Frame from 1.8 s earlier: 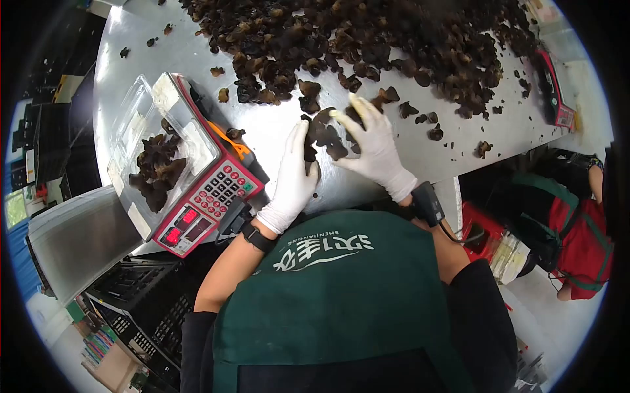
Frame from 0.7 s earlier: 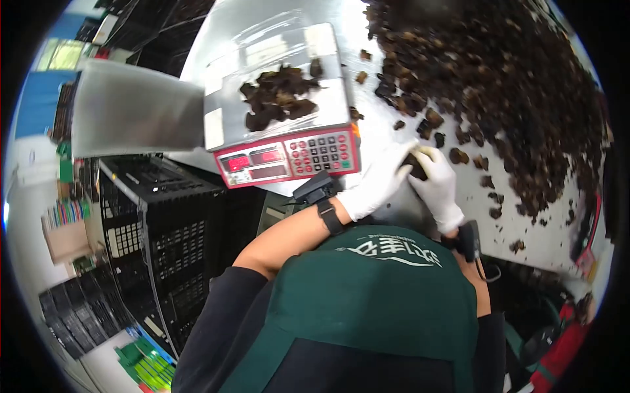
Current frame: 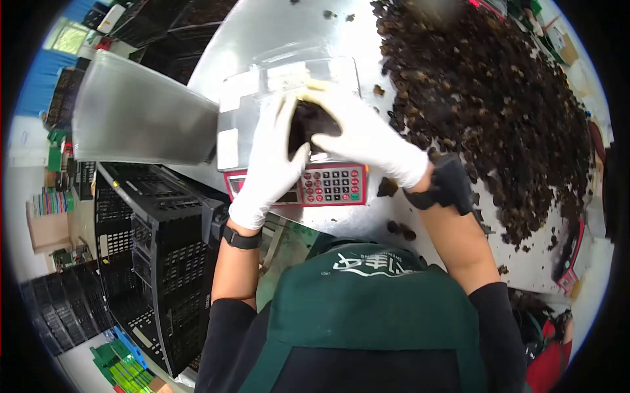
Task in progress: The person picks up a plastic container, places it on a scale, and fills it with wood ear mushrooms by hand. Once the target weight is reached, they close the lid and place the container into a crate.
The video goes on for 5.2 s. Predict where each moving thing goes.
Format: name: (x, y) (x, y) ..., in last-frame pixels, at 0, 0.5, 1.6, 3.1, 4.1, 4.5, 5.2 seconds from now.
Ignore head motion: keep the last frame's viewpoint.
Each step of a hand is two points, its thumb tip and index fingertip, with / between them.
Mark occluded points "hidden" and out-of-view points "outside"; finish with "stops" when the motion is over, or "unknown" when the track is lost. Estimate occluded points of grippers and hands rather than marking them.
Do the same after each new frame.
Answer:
clear plastic clamshell container: (303, 103) (316, 108) (318, 84) (311, 112) (311, 107) (314, 117) (319, 114)
left hand: (303, 145)/(295, 94) (309, 131)/(299, 89) (296, 121)/(274, 84) (237, 108)/(227, 86) (261, 53)/(249, 39) (246, 132)/(258, 113) (281, 145)/(271, 113)
right hand: (322, 133)/(309, 90) (391, 229)/(391, 206) (294, 119)/(295, 89) (421, 168)/(423, 160) (427, 172)/(436, 168) (412, 149)/(411, 124) (364, 127)/(364, 109)

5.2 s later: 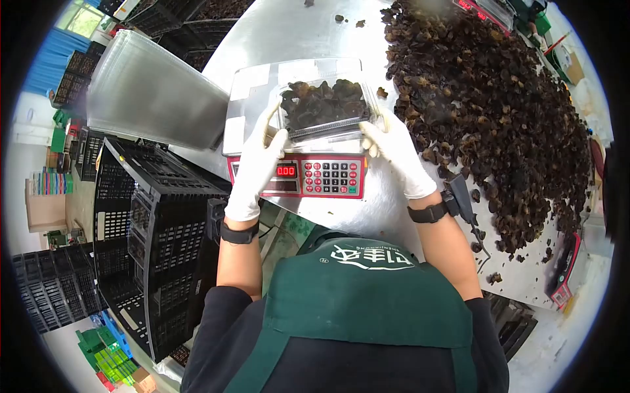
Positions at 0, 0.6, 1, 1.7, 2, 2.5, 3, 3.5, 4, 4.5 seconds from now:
clear plastic clamshell container: (323, 106) (325, 105) (336, 120) (109, 285) hidden hidden hidden hidden hidden hidden
left hand: (285, 131)/(278, 102) (295, 145)/(283, 109) (276, 188)/(252, 138) (110, 292)/(114, 287) (90, 191)/(76, 172) (319, 8)/outside (149, 12)/outside (314, 144)/(321, 120) (413, 175)/(427, 148) (421, 160)/(435, 141)
right hand: (364, 121)/(365, 106) (379, 111)/(371, 105) (393, 140)/(390, 121) (392, 125)/(383, 100) (425, 168)/(414, 148) (425, 222)/(424, 215) (427, 224)/(428, 214) (476, 181)/(494, 161) (426, 187)/(432, 159) (437, 154)/(441, 134)

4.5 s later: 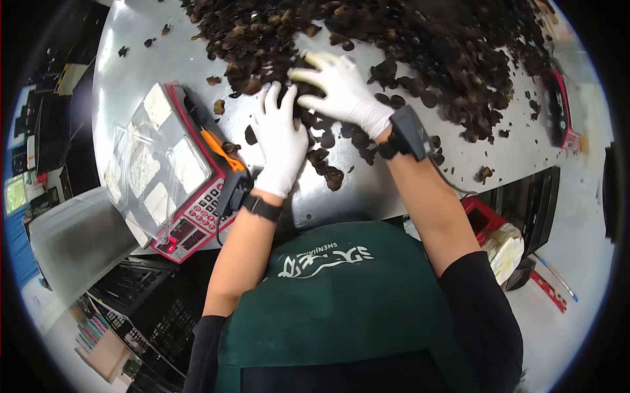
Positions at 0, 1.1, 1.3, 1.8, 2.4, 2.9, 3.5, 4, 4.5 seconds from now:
handful of wood ear mushrooms: (317, 133) (322, 168) (321, 166) (325, 163) (320, 163) (336, 157) (184, 160) (151, 178) (149, 180)
left hand: (294, 121)/(293, 91) (324, 209)/(295, 149) (326, 201)/(303, 146) (308, 171)/(309, 164) (312, 185)/(296, 156) (325, 179)/(326, 152) (170, 212)/(134, 199) (135, 217)/(109, 204) (131, 232)/(103, 216)
right hand: (308, 100)/(298, 74) (343, 200)/(330, 157) (338, 191)/(322, 152) (337, 189)/(326, 153) (337, 190)/(325, 149) (335, 168)/(330, 155) (202, 140)/(193, 138) (129, 194)/(118, 185) (291, 107)/(274, 97)

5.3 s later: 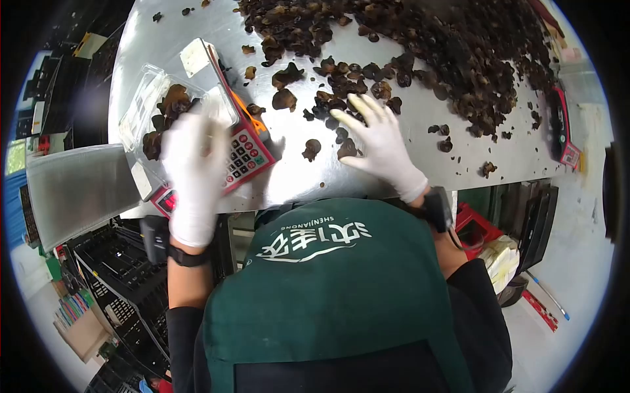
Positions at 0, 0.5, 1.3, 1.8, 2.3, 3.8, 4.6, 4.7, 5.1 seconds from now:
handful of wood ear mushrooms: (340, 123) (357, 135) (361, 146) (343, 129) (150, 127) (171, 127) stops
left hand: (229, 129)/(228, 111) (318, 155)/(315, 148) (339, 161)/(349, 127) (328, 138)/(335, 115) (153, 141)/(133, 116) (96, 181)/(83, 173) (121, 119)/(108, 119) (121, 121)/(109, 121) (115, 129)/(107, 130)
right hand: (346, 154)/(336, 111) (358, 156)/(357, 138) (361, 158)/(373, 119) (343, 136)/(339, 117) (159, 135)/(137, 109) (441, 128)/(440, 123) (367, 111)/(359, 90) (252, 117)/(239, 98) (184, 123)/(188, 114)

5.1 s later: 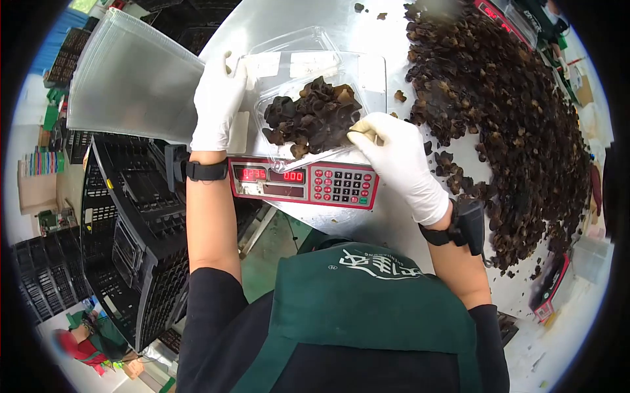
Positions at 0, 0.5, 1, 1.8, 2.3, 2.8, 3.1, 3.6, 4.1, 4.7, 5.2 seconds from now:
clear plastic clamshell container: (307, 106) (307, 104) (310, 117) (104, 259) (119, 286) hidden hidden hidden hidden hidden hidden
clear plastic clamshell container: hidden hidden hidden hidden hidden hidden hidden (263, 27) (295, 84) stops
wood ear mushroom piece: (352, 130) (427, 192) (387, 158) (350, 226) (403, 204) (460, 226) (451, 247) (439, 249) (446, 257) hidden hidden
left hand: (244, 62)/(229, 53) (246, 57)/(225, 38) (271, 161)/(258, 124) (103, 304)/(87, 264) (99, 297)/(105, 273) (98, 73)/(96, 72) (96, 68)/(92, 77) (279, 128)/(281, 124) (66, 192)/(66, 178) (129, 219)/(129, 212) (120, 218)/(118, 211)
right hand: (351, 137)/(356, 131) (428, 191)/(429, 186) (374, 125)/(362, 110) (326, 193)/(309, 169) (389, 170)/(371, 162) (464, 200)/(450, 188) (456, 226)/(446, 218) (443, 231)/(432, 223) (458, 247)/(446, 239) (462, 234)/(464, 227) (464, 238)/(464, 233)

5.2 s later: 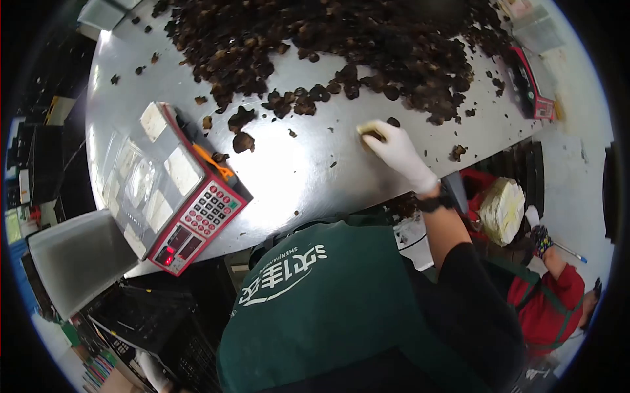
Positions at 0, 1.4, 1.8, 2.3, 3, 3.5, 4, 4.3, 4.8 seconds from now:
handful of wood ear mushrooms: hidden (305, 101) (331, 95) (314, 98) (124, 190) (138, 188) stops
left hand: (139, 351)/(136, 348) (272, 114)/(274, 92) (274, 107)/(271, 103) (239, 181)/(225, 182) (133, 206)/(119, 202) (137, 214)/(123, 199) (129, 206)/(105, 188) (235, 164)/(228, 128) (286, 120)/(278, 95)
right hand: (367, 138)/(363, 133) (303, 123)/(297, 114) (326, 90)/(324, 91) (318, 100)/(314, 91) (131, 196)/(122, 184) (228, 92)/(218, 72) (311, 44)/(309, 17) (303, 79)/(293, 47) (333, 115)/(331, 91)

